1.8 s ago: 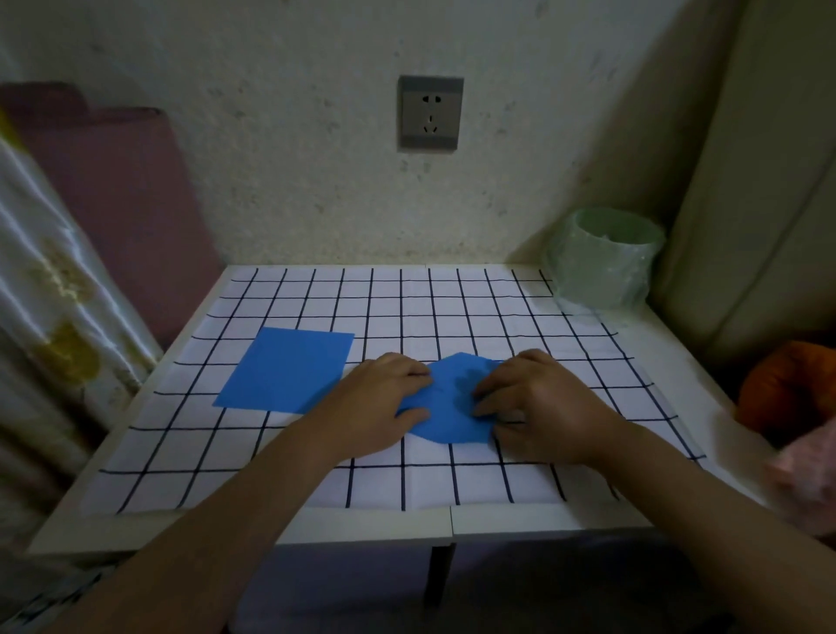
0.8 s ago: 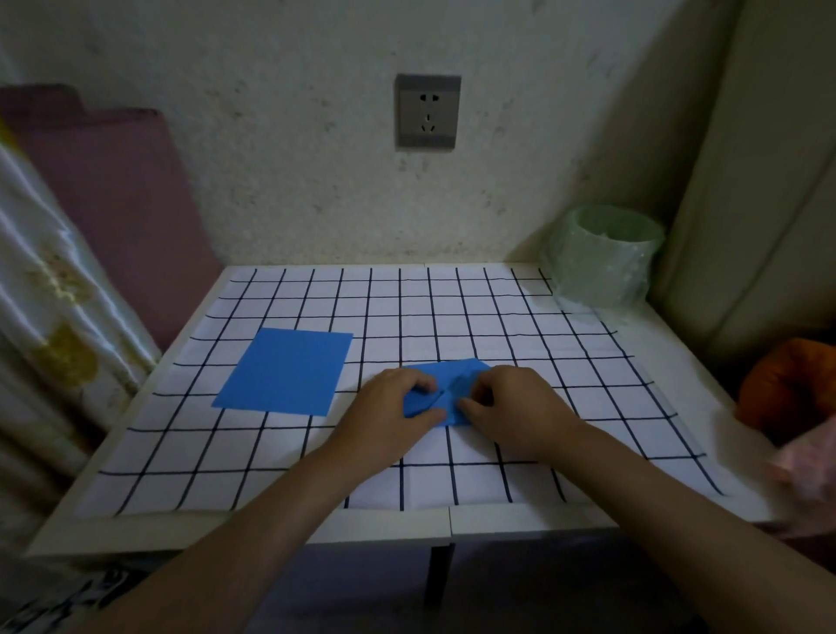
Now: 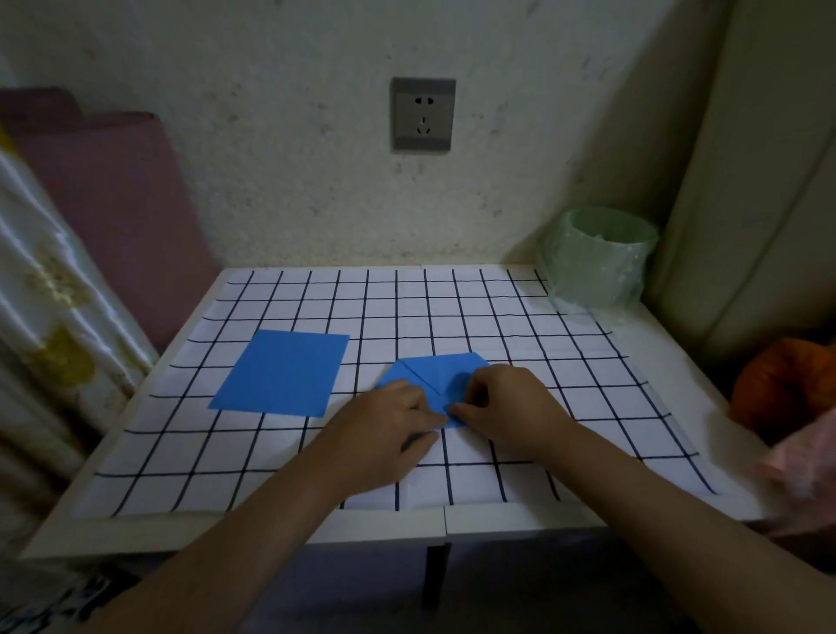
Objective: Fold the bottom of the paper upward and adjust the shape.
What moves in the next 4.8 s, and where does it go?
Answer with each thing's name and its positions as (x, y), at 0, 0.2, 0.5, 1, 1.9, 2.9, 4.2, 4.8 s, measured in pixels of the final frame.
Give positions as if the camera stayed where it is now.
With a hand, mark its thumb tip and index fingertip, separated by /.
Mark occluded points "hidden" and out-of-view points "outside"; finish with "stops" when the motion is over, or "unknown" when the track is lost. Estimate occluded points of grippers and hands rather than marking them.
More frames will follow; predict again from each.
left hand: (439, 431)/(447, 419) (445, 441)/(451, 426) (441, 446)/(448, 435) (438, 449)/(451, 417) (438, 446)/(436, 409) (428, 446)/(429, 440) (435, 378)/(406, 384) (441, 399)/(451, 371)
right hand: (450, 406)/(472, 407) (449, 407)/(470, 406) (453, 429)/(453, 430) (466, 443)/(449, 428) (459, 438)/(450, 425) (480, 441)/(463, 425) (469, 372)/(455, 364) (463, 373)/(454, 357)

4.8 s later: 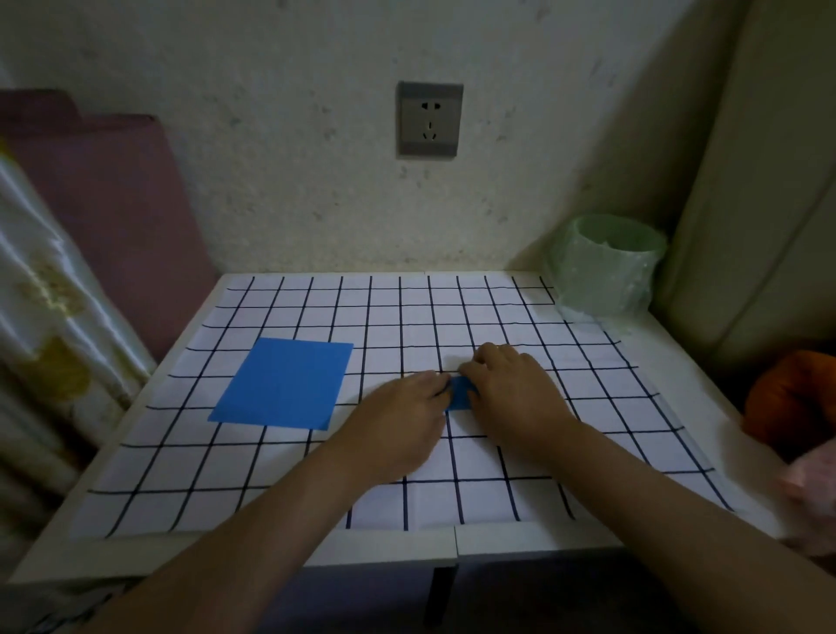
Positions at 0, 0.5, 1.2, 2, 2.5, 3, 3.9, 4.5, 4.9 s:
folded blue origami paper: (457, 393) (440, 395) (461, 401) (463, 392) (450, 373) (451, 367) (454, 381) (451, 379) (467, 389)
left hand: (449, 411)/(459, 382) (430, 450)/(419, 385) (454, 407)/(455, 391) (439, 390)/(448, 377) (439, 366)/(448, 370) (432, 368)/(447, 360) (437, 364)/(426, 348) (429, 363)/(433, 365) (440, 368)/(445, 371)
right hand: (471, 384)/(461, 367) (461, 427)/(466, 372) (463, 422)/(458, 382) (474, 395)/(462, 387) (458, 375)/(465, 384) (465, 367)/(457, 365) (476, 331)/(453, 346) (462, 378)/(460, 378) (461, 365)/(457, 372)

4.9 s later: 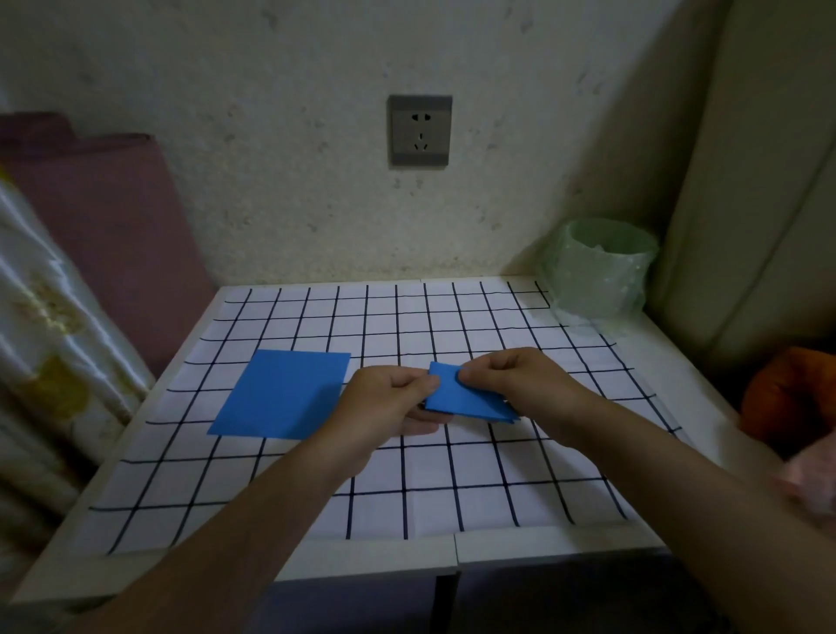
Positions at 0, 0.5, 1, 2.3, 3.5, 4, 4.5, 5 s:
folded blue origami paper: (464, 396) (477, 401) (484, 406) (467, 410) (419, 390) (435, 416) (437, 421) (445, 425)
left hand: (437, 375)/(442, 379) (451, 391)/(453, 400) (452, 386)/(457, 399) (474, 428)/(474, 373) (422, 389)/(406, 364) (403, 426)/(432, 415) (425, 453)/(432, 438) (430, 458)/(434, 454)
right hand: (457, 372)/(454, 379) (454, 364)/(451, 373) (452, 362)/(454, 381) (449, 381)/(452, 396) (445, 426)/(422, 386) (459, 443)/(442, 428) (465, 425)/(454, 418) (469, 418)/(468, 417)

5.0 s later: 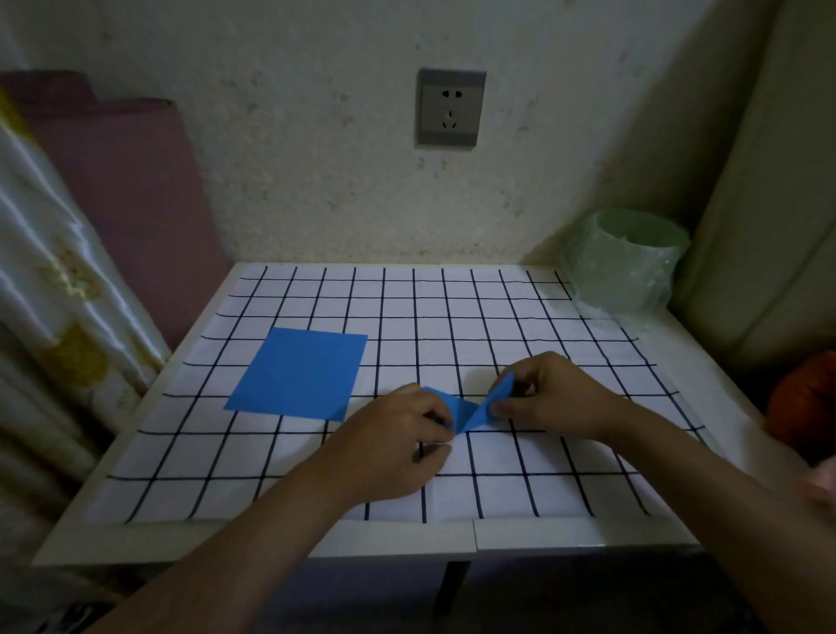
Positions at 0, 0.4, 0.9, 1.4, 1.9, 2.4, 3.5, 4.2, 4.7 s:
folded blue origami paper: (465, 412) (472, 407) (469, 407) (472, 403) (481, 400) (480, 401) (455, 410) (451, 411) (450, 404)
left hand: (451, 443)/(453, 440) (462, 447)/(473, 411) (468, 452)/(473, 417) (469, 449)/(478, 414) (474, 446)/(481, 419) (469, 443)/(485, 416) (429, 440)/(439, 391) (463, 445)/(461, 399) (446, 403)/(435, 376)
right hand: (490, 406)/(488, 404) (480, 400)/(488, 401) (477, 394)/(488, 393) (475, 397)/(489, 361) (489, 430)/(470, 418) (513, 423)/(498, 406) (492, 431)/(468, 410) (476, 427)/(466, 423) (460, 424)/(464, 418)

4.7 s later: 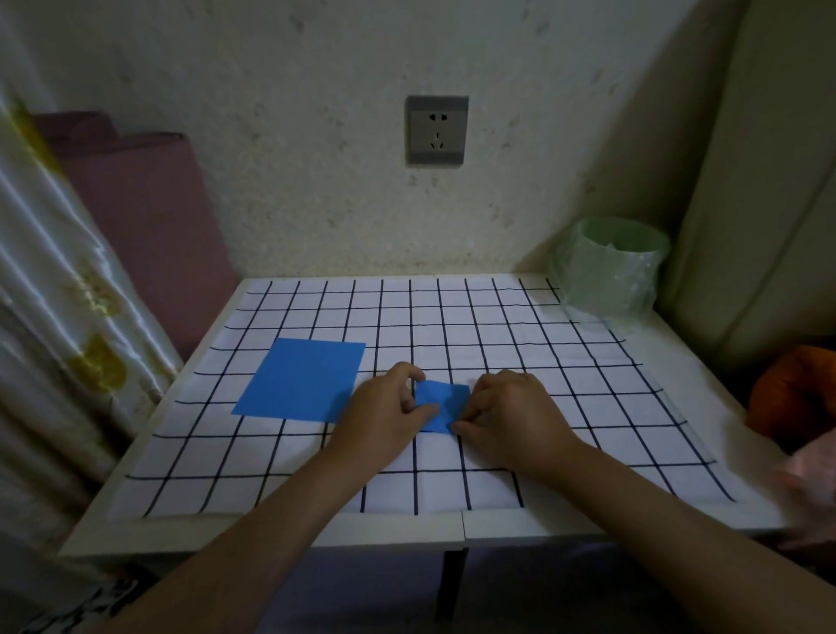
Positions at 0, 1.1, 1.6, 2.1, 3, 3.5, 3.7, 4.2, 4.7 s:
folded blue origami paper: (441, 405) (448, 404) (447, 400) (442, 404) (448, 404) (456, 390) (455, 389) (438, 391) (439, 395)
left hand: (437, 404)/(427, 379) (434, 452)/(451, 413) (432, 449)/(449, 411) (429, 439)/(444, 421) (445, 433)/(449, 401) (454, 369)/(449, 387) (451, 364)/(454, 368) (445, 369)/(448, 376) (457, 371)/(464, 376)
right hand: (450, 423)/(454, 418) (487, 432)/(460, 427) (487, 440)/(453, 424) (473, 443)/(457, 437) (458, 430)/(454, 417) (468, 354)/(463, 327) (472, 363)/(470, 344) (466, 389)/(458, 380) (460, 386)/(468, 378)

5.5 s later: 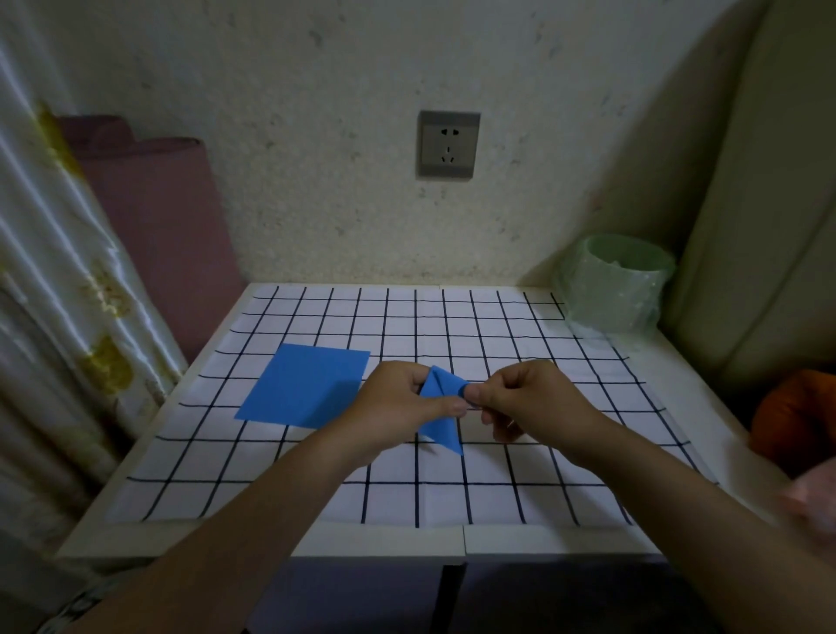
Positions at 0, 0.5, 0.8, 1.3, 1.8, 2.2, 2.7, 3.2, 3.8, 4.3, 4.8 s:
folded blue origami paper: (443, 407) (448, 419) (456, 395) (458, 389) (460, 382) (471, 383) (473, 384) (465, 391) (462, 394) (459, 384) (456, 396)
left hand: (466, 401)/(462, 388) (477, 415)/(463, 367) (421, 398)/(453, 366) (449, 404)/(453, 384) (447, 387)/(439, 365) (456, 392)/(448, 388) (452, 395)/(452, 387) (448, 377)/(460, 372) (443, 373)/(465, 355) (421, 365)/(453, 347) (456, 397)/(464, 360)
right hand: (464, 388)/(472, 406) (462, 397)/(466, 416) (476, 381)/(476, 398) (476, 375)/(468, 383) (469, 389)/(462, 391) (459, 398)/(459, 405) (463, 397)/(464, 407) (463, 404)/(466, 409) (484, 398)/(479, 391) (484, 395)/(476, 389) (477, 396)/(469, 390)

